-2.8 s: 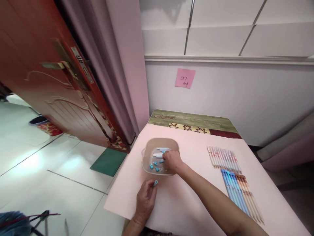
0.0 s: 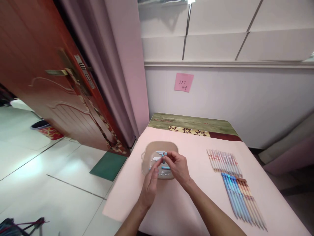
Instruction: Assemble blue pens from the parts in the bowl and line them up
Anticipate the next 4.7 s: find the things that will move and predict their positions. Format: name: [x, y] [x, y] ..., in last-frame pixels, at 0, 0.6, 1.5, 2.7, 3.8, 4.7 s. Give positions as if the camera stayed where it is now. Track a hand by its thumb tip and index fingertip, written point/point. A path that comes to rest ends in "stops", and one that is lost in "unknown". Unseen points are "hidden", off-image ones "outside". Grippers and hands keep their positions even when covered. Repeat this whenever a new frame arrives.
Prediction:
blue pen upper barrel: [153, 168] [156, 167] [158, 165] [158, 172] [155, 168] [141, 169]
left hand: [156, 168]/[159, 158] [162, 164]/[160, 158] [160, 163]/[161, 156] [164, 174]/[162, 166] [157, 174]/[155, 167] [144, 173]/[142, 169]
right hand: [165, 157]/[163, 155] [165, 161]/[169, 165] [165, 159]/[164, 158] [164, 164]/[165, 163] [165, 163]/[164, 161] [168, 155]/[167, 157]

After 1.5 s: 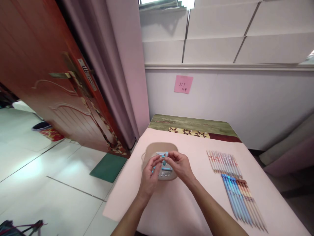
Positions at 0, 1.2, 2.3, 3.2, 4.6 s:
blue pen upper barrel: [158, 165] [159, 173] [155, 169] [142, 170] [142, 170]
left hand: [161, 163]/[161, 157] [164, 174]/[162, 167] [157, 174]/[156, 167] [144, 173]/[143, 169] [144, 174]/[144, 170]

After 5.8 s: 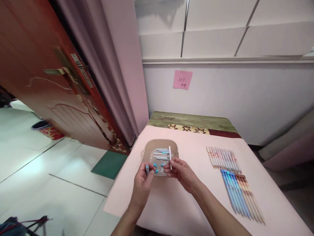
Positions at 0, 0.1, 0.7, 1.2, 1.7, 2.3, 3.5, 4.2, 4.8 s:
blue pen upper barrel: [147, 169] [148, 172] [146, 178] [127, 175] [129, 175] [130, 174] [138, 171] [147, 156] [144, 164]
white pen refill: [170, 158] [167, 164] [164, 169] [144, 168] [145, 169] [146, 168] [153, 169] [161, 155] [161, 161]
pale blue pen grip section: hidden hidden hidden hidden hidden hidden [180, 161] [186, 146] [183, 154]
left hand: [154, 169]/[153, 169] [158, 171]/[156, 169] [156, 175]/[153, 169] [136, 170]/[136, 169] [137, 171]/[137, 168] [139, 169]/[139, 167] [145, 166]/[145, 166] [156, 152]/[155, 153] [153, 158]/[153, 158]
right hand: [171, 162]/[169, 164] [168, 165]/[168, 167] [161, 170]/[162, 169] [173, 154]/[171, 153] [167, 156]/[164, 156] [167, 154]/[167, 153] [181, 155]/[175, 155] [189, 143]/[188, 145] [184, 148]/[181, 151]

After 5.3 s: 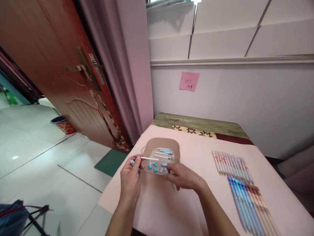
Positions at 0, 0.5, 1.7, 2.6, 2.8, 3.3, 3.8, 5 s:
beige plastic bowl: [162, 156] [161, 168] [161, 176] stops
blue pen upper barrel: [133, 163] [136, 164] [147, 168] [158, 174] [158, 174] [156, 173] [155, 176] hidden
white pen refill: [148, 159] [152, 158] [160, 169] [166, 183] [166, 184] [164, 186] [161, 187] [169, 159]
pale blue pen grip section: [173, 181] [166, 201] [179, 154] [175, 152] [175, 153] [174, 157] [177, 165] [182, 156]
left hand: [142, 156]/[141, 158] [145, 155]/[144, 157] [158, 161]/[156, 159] [171, 169]/[170, 171] [171, 169]/[170, 171] [170, 169]/[168, 166] [171, 175]/[166, 178] unknown
right hand: [168, 177]/[170, 180] [166, 202]/[170, 206] [180, 147]/[179, 152] [177, 147]/[173, 149] [177, 147]/[173, 149] [174, 153]/[174, 157] [178, 162]/[177, 162] [182, 157]/[179, 155]

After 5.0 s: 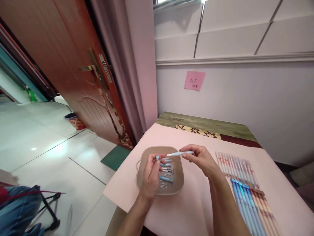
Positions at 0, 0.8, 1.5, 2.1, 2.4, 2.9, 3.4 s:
blue pen upper barrel: hidden [169, 166] [170, 173] stops
pale blue pen grip section: [183, 153] [179, 154] [175, 154] [174, 154] [175, 154] [176, 155] [173, 155]
right hand: [182, 154]/[180, 152] [177, 155]/[178, 153] [171, 155]/[174, 158] [176, 154]/[174, 157] [177, 153]/[172, 154] [177, 155]/[173, 156] [171, 155]/[174, 157]

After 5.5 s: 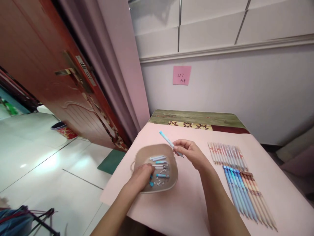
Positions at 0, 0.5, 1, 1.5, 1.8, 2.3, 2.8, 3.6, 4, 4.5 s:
beige plastic bowl: [156, 168] [156, 168] [156, 168] [156, 168] [156, 168] [156, 168] [156, 168] [154, 164] [156, 159] [156, 159]
blue pen upper barrel: [165, 138] [162, 149] [157, 151] [157, 158] [177, 172] [223, 175] [224, 174] [223, 178] stops
pale blue pen grip section: [177, 150] [175, 153] [171, 154] [169, 168] [182, 186] hidden hidden [228, 195] stops
small blue pen topper: hidden [150, 150] [149, 150] [152, 152] [172, 161] [221, 165] [222, 165] [221, 167] stops
right hand: [174, 148]/[173, 149] [176, 153]/[174, 154] [176, 155]/[173, 156] [170, 172]/[171, 169] [183, 188]/[183, 187] [229, 190]/[227, 191] [228, 186]/[229, 188] [169, 147]/[169, 149] [181, 140]/[182, 143] [181, 141]/[182, 144]

